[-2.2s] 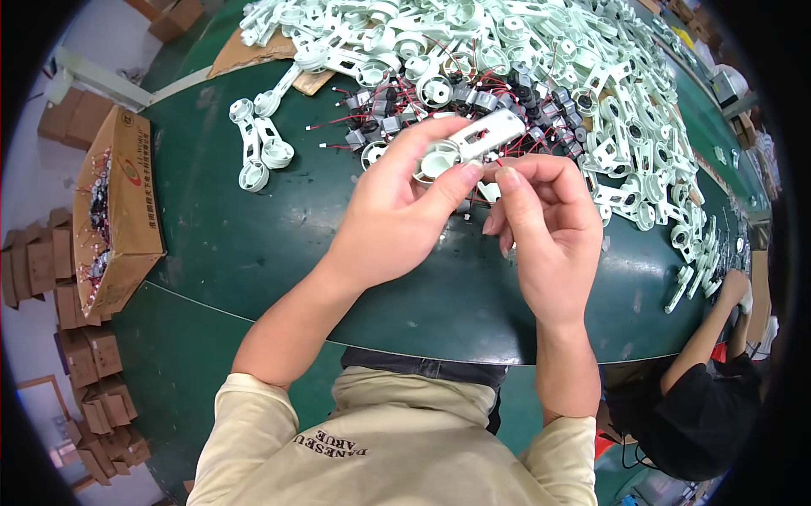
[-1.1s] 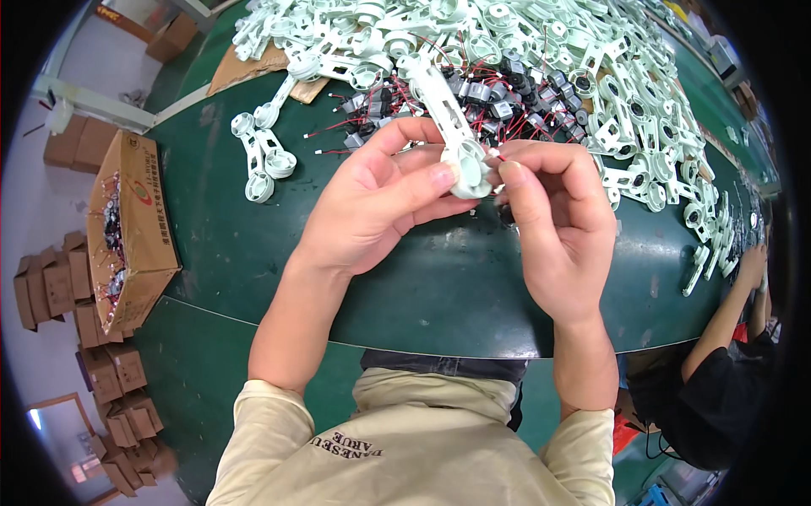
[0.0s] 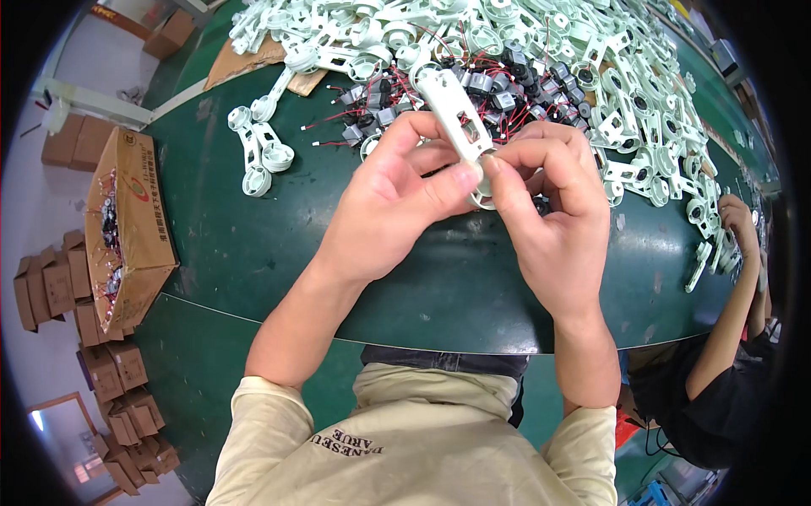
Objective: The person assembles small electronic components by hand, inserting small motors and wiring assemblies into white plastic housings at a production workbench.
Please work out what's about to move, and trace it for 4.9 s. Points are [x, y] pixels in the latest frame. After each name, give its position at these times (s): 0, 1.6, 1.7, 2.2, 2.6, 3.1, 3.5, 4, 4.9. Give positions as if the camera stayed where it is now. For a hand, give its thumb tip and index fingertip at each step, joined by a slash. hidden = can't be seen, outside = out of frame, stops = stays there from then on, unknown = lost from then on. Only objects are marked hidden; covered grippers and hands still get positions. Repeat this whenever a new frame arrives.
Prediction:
white plastic housing: [461, 133] [447, 126] [446, 124] [479, 115] [488, 118] [475, 112] [471, 134] hidden hidden
small motor with red wires: [541, 202] [459, 167] [458, 164] [487, 159] [497, 161] [483, 160] [475, 180] hidden hidden
left hand: [462, 170]/[462, 125] [463, 171]/[465, 120] [458, 163]/[466, 126] [476, 173]/[474, 131] [483, 181]/[479, 143] [479, 180]/[469, 137] [485, 202]/[455, 174] [281, 130]/[262, 127] [334, 103]/[335, 94]
right hand: [497, 167]/[511, 161] [490, 174]/[493, 149] [485, 177]/[487, 155] [503, 154]/[503, 134] [504, 151]/[505, 137] [490, 167]/[494, 130] [482, 180]/[490, 158] [606, 124]/[599, 118] [512, 177]/[519, 177]

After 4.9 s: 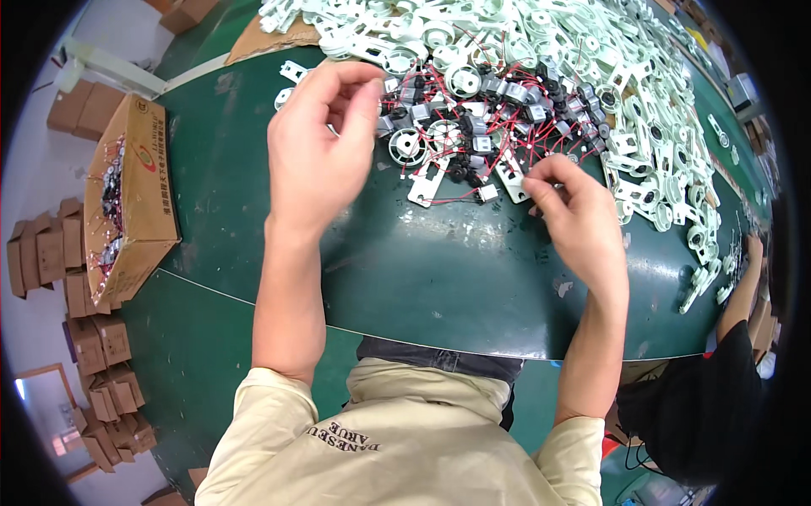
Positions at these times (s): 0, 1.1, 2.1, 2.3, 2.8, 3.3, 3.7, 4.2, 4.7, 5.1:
white plastic housing: [509, 175] [498, 126] [508, 132] [509, 135] [509, 135] [509, 137] [510, 140] [467, 112] [479, 115] [517, 140]
small motor with red wires: [537, 206] hidden [570, 221] [573, 224] [571, 222] [576, 224] [571, 223] [543, 197] [529, 172] [528, 174]
left hand: [376, 91]/[377, 82] [493, 151]/[495, 115] [510, 168]/[512, 131] [511, 171]/[513, 133] [504, 168]/[509, 127] [505, 168]/[512, 131] [513, 178]/[513, 143] [479, 142]/[471, 105] [490, 163]/[469, 97] [501, 192]/[508, 153]
right hand: [534, 187]/[539, 187] [557, 176]/[554, 156] [531, 177]/[545, 183] [535, 178]/[548, 180] [534, 184]/[543, 186] [538, 183]/[552, 182] [534, 180]/[545, 181] [523, 195]/[541, 163] [522, 195]/[536, 163] [520, 188]/[537, 167]

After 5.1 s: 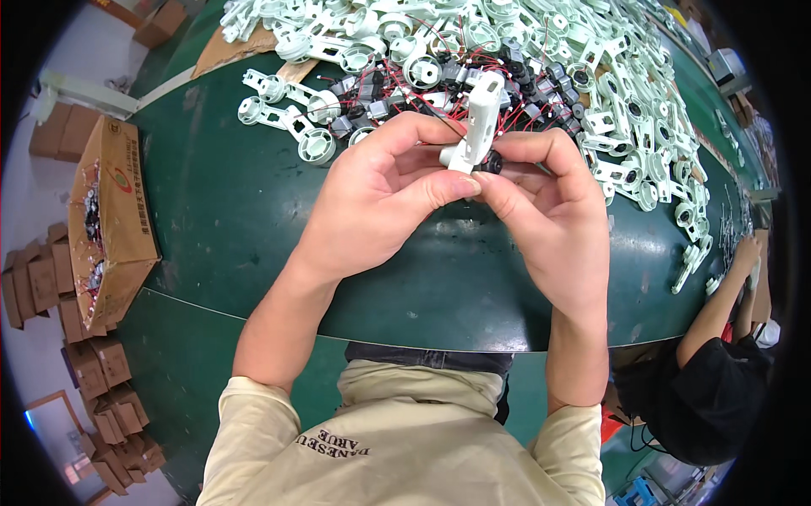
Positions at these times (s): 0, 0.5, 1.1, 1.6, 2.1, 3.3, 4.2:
white plastic housing: [476, 126] [445, 126] [458, 114] [500, 134] [483, 110] [500, 115] [484, 121]
small motor with red wires: [489, 162] [443, 154] [468, 157] [486, 173] [482, 152] [491, 159] [480, 164]
left hand: [461, 183]/[466, 142] [456, 170]/[457, 114] [456, 165]/[453, 124] [481, 186]/[474, 148] [476, 174]/[461, 126] [473, 187]/[470, 138] [476, 184]/[459, 142]
right hand: [481, 177]/[499, 153] [494, 166]/[494, 131] [501, 160]/[506, 126] [496, 158]/[495, 135] [488, 160]/[488, 120] [498, 149]/[495, 120] [485, 165]/[490, 134]

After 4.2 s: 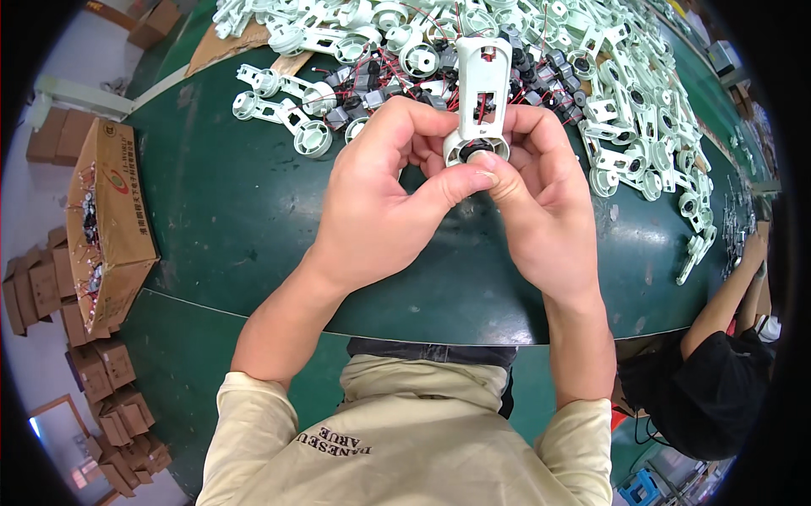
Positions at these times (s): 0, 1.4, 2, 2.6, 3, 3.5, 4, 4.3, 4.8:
white plastic housing: [304, 130] [298, 116] [427, 109] [461, 107] [460, 110] [456, 115] [451, 116] [447, 112] [458, 123]
small motor with red wires: hidden [579, 145] [559, 165] [529, 192] [530, 192] [529, 191] hidden hidden hidden
left hand: [475, 172]/[456, 130] [324, 130]/[276, 115] [441, 144]/[451, 119] [449, 154]/[461, 116] [456, 158]/[452, 113] [458, 168]/[462, 117] [466, 174]/[460, 124] [457, 162]/[454, 112] [466, 175]/[466, 116]
right hand: [483, 153]/[488, 121] [606, 100]/[590, 94] [461, 164]/[469, 154] [483, 159]/[497, 161] [482, 160]/[497, 162] [482, 159]/[495, 163] [477, 161]/[486, 162] [480, 155]/[490, 153] [482, 156]/[495, 161]

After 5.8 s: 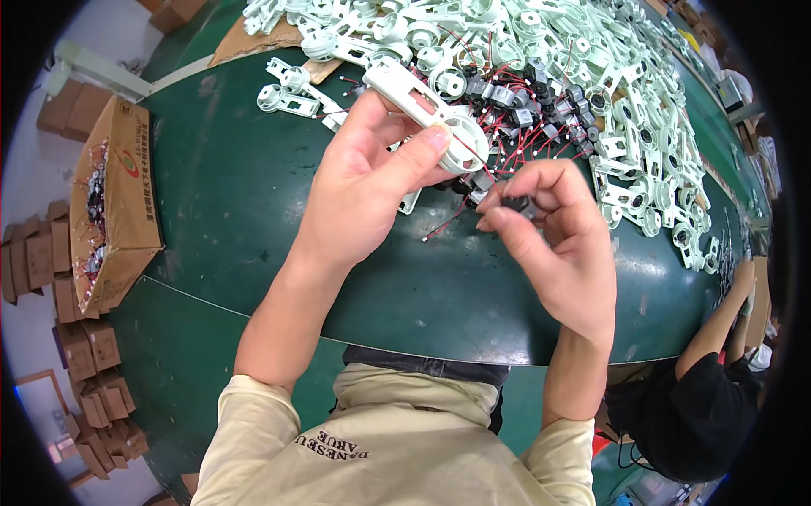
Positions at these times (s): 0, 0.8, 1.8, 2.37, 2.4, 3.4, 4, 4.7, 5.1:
white plastic housing: [428, 116] [483, 136] [475, 136] [510, 128] [510, 129] [512, 145] [639, 118] hidden hidden
white plastic housing: [328, 109] [328, 109] [328, 109] [328, 109] [328, 109] [328, 109] [328, 109] [328, 109] [309, 90]
small motor with red wires: [517, 204] [510, 177] [480, 177] [504, 171] [503, 170] [495, 182] [629, 128] hidden hidden
small motor with red wires: hidden hidden hidden hidden hidden hidden hidden [579, 143] [592, 185]
left hand: [436, 133]/[436, 99] [479, 185]/[486, 149] [478, 172]/[489, 140] [495, 188]/[488, 145] [496, 187]/[488, 146] [499, 201]/[480, 157] [408, 111]/[391, 74] [299, 98]/[298, 100] [304, 96]/[298, 100]
right hand: [494, 220]/[506, 187] [502, 200]/[518, 165] [497, 192]/[504, 156] [519, 173]/[519, 146] [517, 172]/[517, 146] [498, 190]/[505, 157] [634, 148]/[646, 137] [594, 142]/[590, 141] [604, 138]/[594, 123]

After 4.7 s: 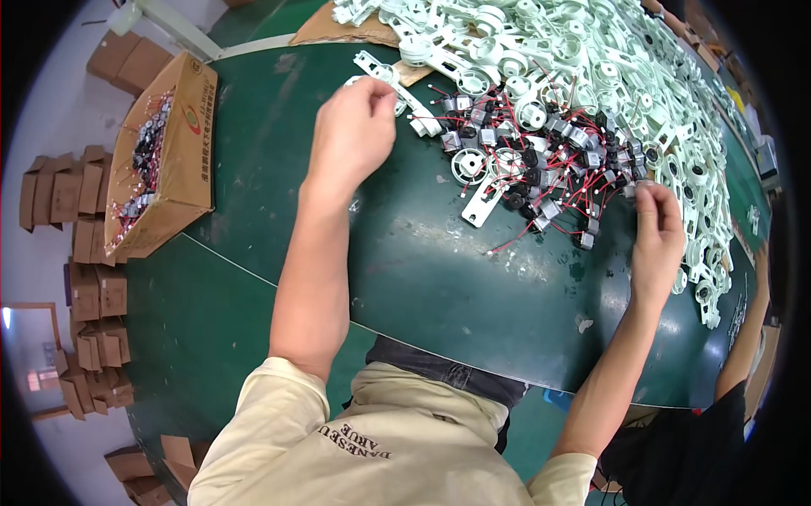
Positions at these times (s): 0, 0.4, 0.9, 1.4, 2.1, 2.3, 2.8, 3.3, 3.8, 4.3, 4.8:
white plastic housing: [417, 113] [402, 88] [578, 186] [576, 176] [572, 178] [570, 175] [564, 180] [562, 186] [533, 140] [542, 146] [565, 163]
small motor with red wires: [632, 190] [640, 229] [622, 244] [599, 261] [603, 260] [605, 261] [606, 257] [605, 256] [591, 216] [600, 227] [590, 209]
left hand: [393, 94]/[388, 96] [396, 93]/[387, 95] [553, 210]/[559, 190] [550, 192]/[563, 177] [562, 209]/[566, 181] [566, 212]/[569, 182] [568, 219]/[569, 181] [565, 219]/[565, 190] [536, 168]/[536, 133] [541, 162]/[538, 140] [555, 206]/[559, 167]
right hand: [645, 192]/[642, 190] [657, 190]/[649, 174] [579, 214]/[591, 223] [575, 215]/[587, 224] [580, 214]/[591, 223] [579, 215]/[589, 219] [576, 218]/[584, 219] [580, 214]/[587, 212] [580, 231]/[590, 198] [583, 236]/[596, 202] [580, 225]/[596, 195]

